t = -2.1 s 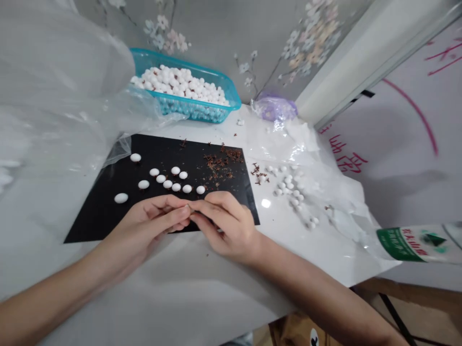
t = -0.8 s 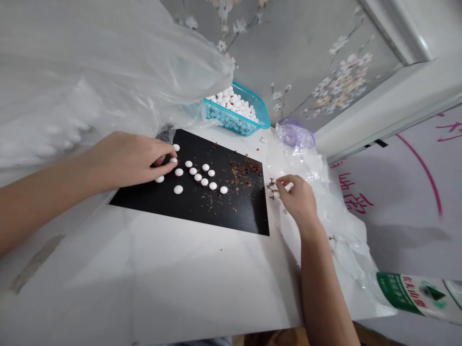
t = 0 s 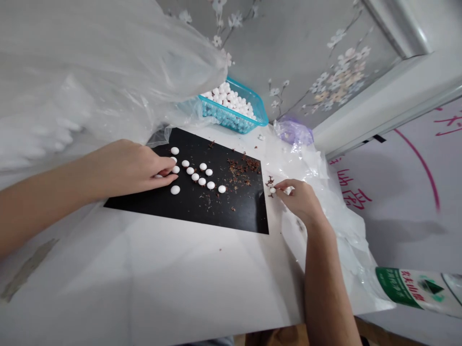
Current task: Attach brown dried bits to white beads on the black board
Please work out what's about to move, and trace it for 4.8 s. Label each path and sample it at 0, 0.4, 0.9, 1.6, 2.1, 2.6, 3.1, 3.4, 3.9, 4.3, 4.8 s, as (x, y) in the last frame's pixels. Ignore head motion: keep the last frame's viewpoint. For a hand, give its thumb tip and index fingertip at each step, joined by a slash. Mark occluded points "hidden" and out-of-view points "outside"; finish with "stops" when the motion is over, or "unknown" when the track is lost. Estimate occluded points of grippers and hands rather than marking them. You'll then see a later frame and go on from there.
white bead: (159, 176) (199, 188) (209, 204) (210, 210) (208, 220) (203, 196) (188, 167) (180, 171) (186, 181) (194, 188) (191, 198)
white bead: hidden hidden hidden hidden hidden hidden hidden (144, 154) (144, 154) (144, 154) (135, 153)
brown dried bit: (275, 187) (273, 176) (216, 211) (216, 215) hidden hidden hidden hidden hidden hidden hidden
brown dried bit: hidden hidden hidden hidden hidden hidden (279, 192) (276, 190) (266, 183) (246, 191) (246, 190)
left hand: (172, 182)/(150, 181) (203, 198)/(199, 186) (208, 210)/(212, 203) (208, 214)/(213, 212) (207, 220)/(207, 222) (203, 201)/(202, 197) (192, 171)/(191, 169) (196, 181)/(191, 177) (192, 173)/(197, 166) (195, 188)/(196, 181) (156, 160)/(152, 152)
right hand: (280, 191)/(275, 190) (277, 176)/(274, 180) (222, 211)/(221, 215) (220, 218)/(218, 214) (217, 221)/(209, 214) (256, 190)/(256, 184) (285, 195)/(282, 192) (280, 192)/(276, 192) (270, 185)/(268, 188) (251, 191)/(249, 197) (252, 192)/(247, 197)

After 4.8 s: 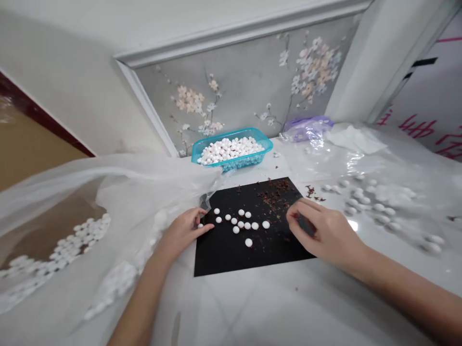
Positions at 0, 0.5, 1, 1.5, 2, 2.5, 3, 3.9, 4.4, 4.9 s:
white bead: (201, 226) (210, 221) (252, 229) (277, 243) (276, 240) (275, 240) (274, 240) (220, 212) hidden hidden
handful of white beads: hidden hidden hidden hidden hidden hidden hidden (253, 220) (256, 221) (266, 213)
brown dried bit: (288, 217) (286, 219) (283, 221) (278, 230) (278, 234) (276, 235) hidden hidden hidden hidden
left hand: (214, 224)/(209, 218) (213, 224)/(211, 213) (250, 228)/(246, 221) (279, 245)/(276, 241) (277, 239)/(278, 240) (276, 240)/(278, 240) (275, 243)/(275, 240) (223, 211)/(219, 209) (261, 244)/(253, 204) (268, 217)/(266, 211)
right hand: (294, 217)/(294, 223) (294, 213)/(293, 218) (293, 223)/(287, 225) (286, 232)/(281, 234) (284, 233)/(281, 237) (283, 244)/(279, 239) (281, 245)/(275, 241) (286, 239)/(280, 235) (293, 224)/(284, 224) (297, 214)/(288, 214)

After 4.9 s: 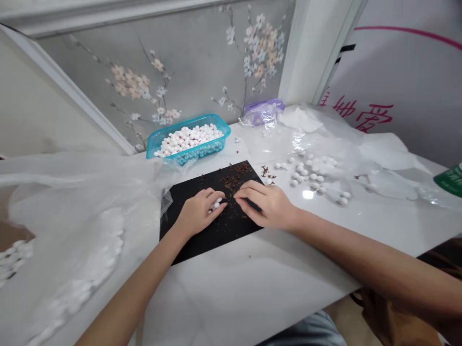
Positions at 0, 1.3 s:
handful of white beads: (217, 203) (172, 118)
left hand: (225, 205)/(225, 200) (182, 119)/(181, 122)

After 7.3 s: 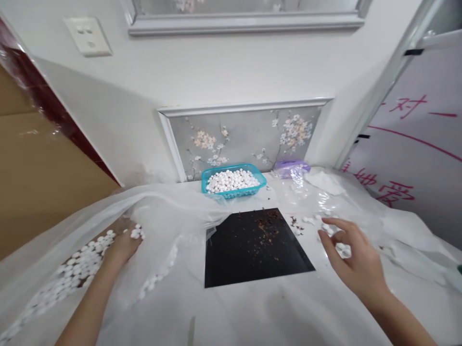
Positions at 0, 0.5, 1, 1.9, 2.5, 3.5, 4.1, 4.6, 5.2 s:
handful of white beads: hidden hidden (189, 247) (228, 232) (229, 241) (233, 232) (236, 235) (231, 236) (231, 236)
large clear plastic bag of beads: (115, 255) (115, 255) (115, 255) (115, 255) (115, 255) (151, 223) (160, 219) (172, 219) (186, 222)
right hand: (324, 233)/(324, 222) (315, 233)/(314, 222) (318, 234)/(315, 228) (246, 232)/(243, 220) (251, 216)/(246, 214) (226, 209)/(224, 209) (230, 232)/(227, 225) (281, 212)/(277, 209) (281, 210)/(274, 206)

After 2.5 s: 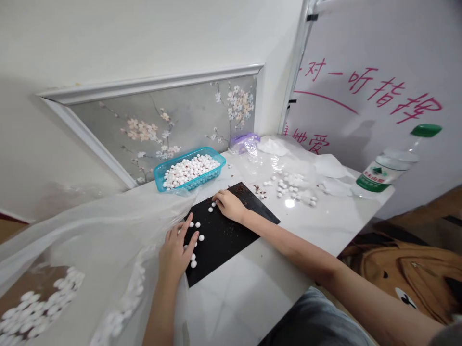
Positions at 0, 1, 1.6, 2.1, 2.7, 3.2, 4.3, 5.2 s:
handful of white beads: (194, 240) (197, 229) (202, 230) (197, 232) stops
large clear plastic bag of beads: (83, 274) (88, 263) (100, 253) (110, 249) (122, 246) stops
white bead: hidden hidden hidden hidden hidden (204, 228) (218, 228) (216, 227)
brown dried bit: hidden hidden hidden hidden (240, 184) (225, 207) (217, 224) hidden
left hand: (195, 233)/(191, 215) (200, 231)/(200, 226) (198, 229)/(196, 222) (162, 236)/(165, 227) (172, 280)/(166, 264) (204, 234)/(198, 228) (218, 234)/(216, 228) (217, 234)/(213, 228)
right hand: (219, 202)/(213, 203) (192, 205)/(190, 206) (201, 227)/(195, 222) (244, 189)/(241, 187) (244, 187)/(237, 185) (228, 208)/(227, 208) (222, 232)/(218, 216) (224, 239)/(220, 226)

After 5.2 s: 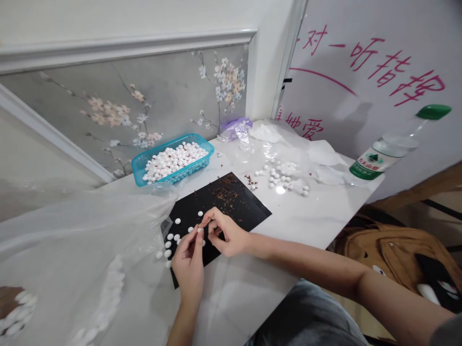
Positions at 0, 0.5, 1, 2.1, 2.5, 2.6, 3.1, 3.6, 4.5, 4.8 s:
brown dried bit: hidden hidden hidden (205, 215) (200, 228) (200, 228) (201, 231) (201, 233) hidden hidden
right hand: (210, 239)/(204, 226) (208, 239)/(206, 225) (229, 191)/(228, 190) (206, 214)/(208, 216) (200, 228)/(204, 231) (200, 228)/(204, 231) (201, 231)/(204, 231) (201, 234)/(205, 229) (213, 201)/(212, 199) (222, 195)/(219, 195)

